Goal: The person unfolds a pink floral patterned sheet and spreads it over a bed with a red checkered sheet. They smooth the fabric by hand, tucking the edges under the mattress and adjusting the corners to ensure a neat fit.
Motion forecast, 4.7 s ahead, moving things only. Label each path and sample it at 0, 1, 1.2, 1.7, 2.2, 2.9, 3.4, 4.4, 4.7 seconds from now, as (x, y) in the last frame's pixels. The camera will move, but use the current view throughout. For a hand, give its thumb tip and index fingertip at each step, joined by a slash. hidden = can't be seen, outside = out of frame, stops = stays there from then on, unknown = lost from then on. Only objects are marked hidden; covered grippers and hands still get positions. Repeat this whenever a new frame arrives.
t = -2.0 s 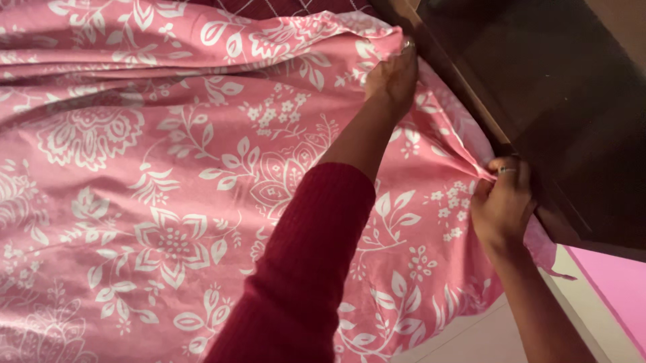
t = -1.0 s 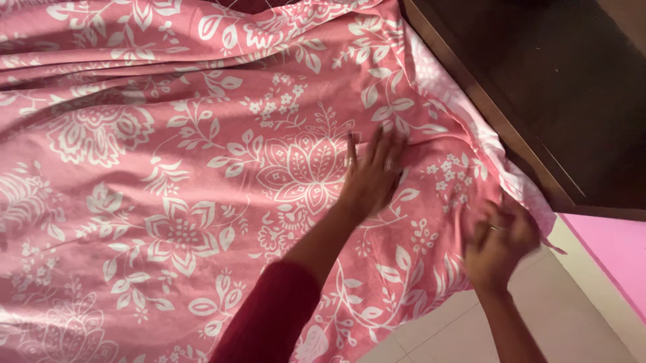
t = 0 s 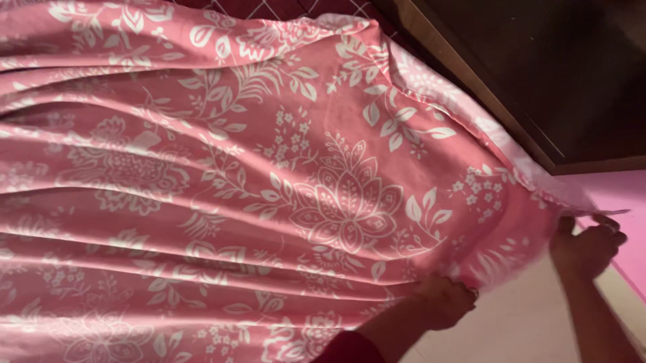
pink floral bedsheet: (217, 187) (227, 175) (229, 173) (222, 192) (214, 194) (178, 188) (173, 166) (209, 168) (202, 163)
left hand: (473, 308)/(469, 303) (412, 124)/(396, 121) (402, 129)/(399, 119) (402, 148)/(427, 117) (303, 97)/(297, 95) (302, 67)/(302, 49) (303, 2)/(299, 2) (409, 119)/(411, 91) (418, 135)/(446, 118)
right hand: (572, 215)/(585, 220) (506, 234)/(499, 244) (506, 233)/(502, 238) (535, 257)/(544, 260) (468, 207)/(462, 177) (473, 205)/(480, 174) (479, 212)/(485, 176) (494, 209)/(505, 186) (518, 213)/(514, 201)

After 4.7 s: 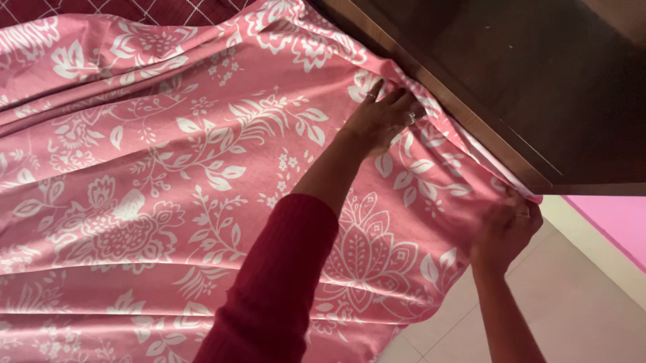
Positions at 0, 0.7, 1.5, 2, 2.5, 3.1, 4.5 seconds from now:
pink floral bedsheet: (177, 182) (183, 175) (193, 163) (189, 167) (172, 172) (176, 164) (148, 193)
left hand: (398, 129)/(426, 108) (417, 123)/(406, 115) (430, 131)/(405, 113) (413, 166)/(412, 127) (396, 173)/(391, 134) (331, 185)/(320, 153) (278, 222)/(260, 192)
right hand: (509, 203)/(504, 190) (511, 205)/(495, 197) (512, 214)/(486, 212) (491, 216)/(492, 223) (432, 195)/(454, 166) (333, 221)/(352, 192) (349, 181)/(359, 150)

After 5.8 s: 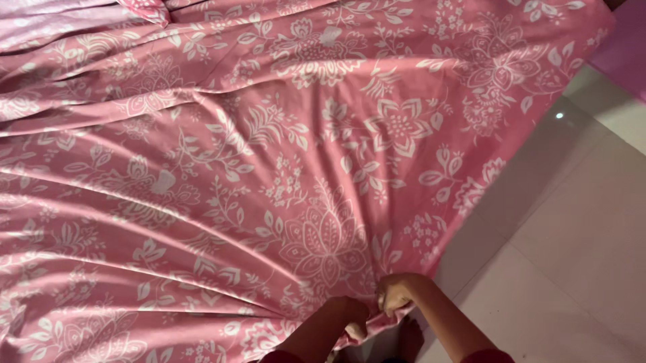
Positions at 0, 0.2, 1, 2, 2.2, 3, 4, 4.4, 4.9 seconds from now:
pink floral bedsheet: (232, 141) (232, 137) (237, 128) (248, 113) (248, 113) (248, 113) (133, 207) (117, 218) (123, 230)
left hand: (368, 334)/(381, 317) (373, 322)/(382, 301) (345, 275)/(350, 220) (276, 264)/(269, 227) (267, 275)/(260, 237) (154, 330)/(148, 286) (192, 331)/(194, 319) (166, 348)/(183, 307) (177, 312)/(184, 289)
right hand: (392, 311)/(389, 312) (383, 313)/(385, 314) (361, 253)/(371, 202) (372, 259)/(388, 234) (362, 260)/(379, 239) (212, 308)/(219, 292) (220, 336)/(225, 329) (211, 346)/(216, 310) (240, 315)/(246, 304)

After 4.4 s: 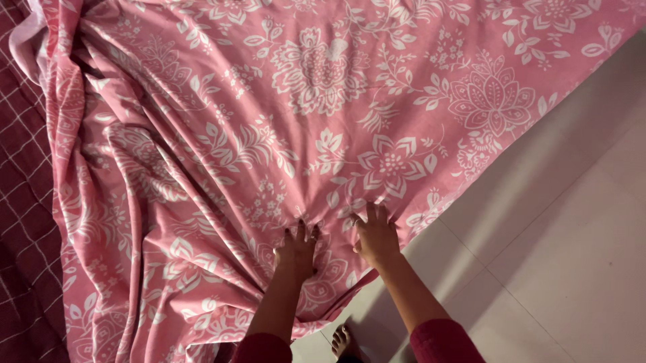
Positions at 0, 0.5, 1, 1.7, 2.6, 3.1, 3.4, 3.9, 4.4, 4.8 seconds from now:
pink floral bedsheet: (288, 101) (304, 101) (304, 101) (304, 101) (304, 101) (304, 101) (304, 101) (247, 167) (230, 200) (231, 242)
left hand: (315, 265)/(316, 226) (323, 219)/(321, 199) (350, 211)/(349, 189) (304, 245)/(303, 210) (179, 249)/(174, 214) (183, 260)/(193, 231) (194, 284)/(208, 258) (175, 308)/(206, 294) (194, 313)/(199, 301) outside
right hand: (359, 246)/(353, 214) (384, 202)/(383, 196) (429, 188)/(425, 178) (401, 200)/(398, 184) (309, 199)/(315, 187) (279, 261)/(289, 247) (277, 304)/(290, 293) (279, 339)/(300, 337) outside outside

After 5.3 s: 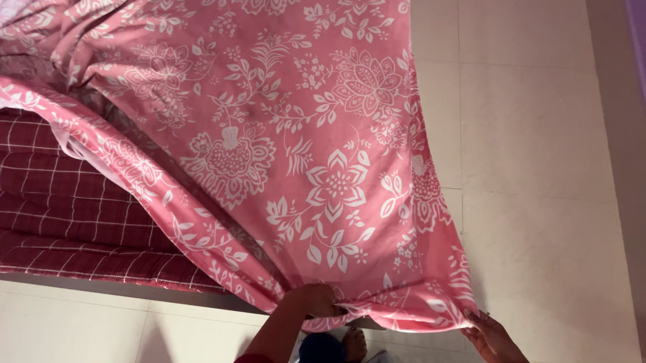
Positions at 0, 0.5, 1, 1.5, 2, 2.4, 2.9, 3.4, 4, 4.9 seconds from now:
pink floral bedsheet: (268, 126) (264, 128) (261, 133) (268, 126) (272, 129) (265, 131) (266, 137) stops
left hand: (346, 317)/(334, 311) (345, 353)/(338, 345) (349, 309)/(345, 264) (348, 309)/(365, 284) (367, 317)/(375, 292) (314, 275)/(310, 238) (311, 292)/(313, 248) (327, 278)/(327, 260) (187, 236)/(203, 201) (218, 321)/(202, 319)
right hand: (473, 301)/(462, 299) (457, 333)/(477, 329) (418, 269)/(425, 272) (439, 281)/(442, 287) (446, 283)/(460, 273) (371, 240)/(384, 214) (369, 252)/(382, 225) (395, 256)/(404, 229) (236, 256)/(237, 252) (277, 355)/(278, 356)

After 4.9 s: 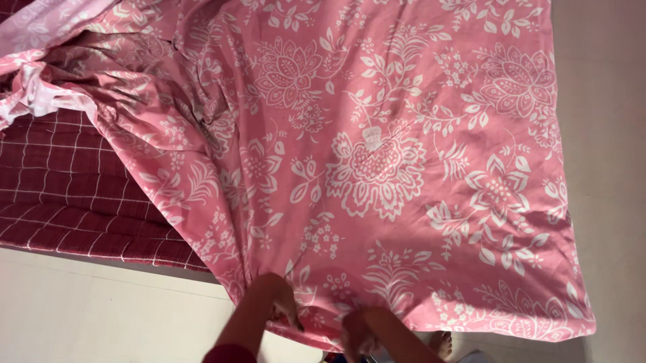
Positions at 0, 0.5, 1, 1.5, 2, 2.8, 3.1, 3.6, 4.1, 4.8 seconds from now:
pink floral bedsheet: (343, 136) (356, 135) (326, 132) (315, 139) (336, 135) (331, 96) (324, 76) (299, 77) (309, 78) (331, 102)
left hand: (300, 320)/(282, 316) (360, 297)/(352, 237) (368, 245)/(369, 216) (359, 230)/(361, 217) (289, 209)/(289, 185) (208, 180)/(225, 181) (199, 199)/(203, 204) (199, 304)/(196, 354) (298, 163)/(286, 149) (311, 167)/(297, 134)
right hand: (358, 356)/(357, 356) (423, 282)/(438, 249) (456, 254)/(477, 237) (477, 250)/(502, 243) (355, 208)/(363, 192) (276, 224)/(273, 228) (299, 209)/(292, 212) (339, 200)/(318, 206) (312, 146)/(303, 127) (339, 152)/(331, 124)

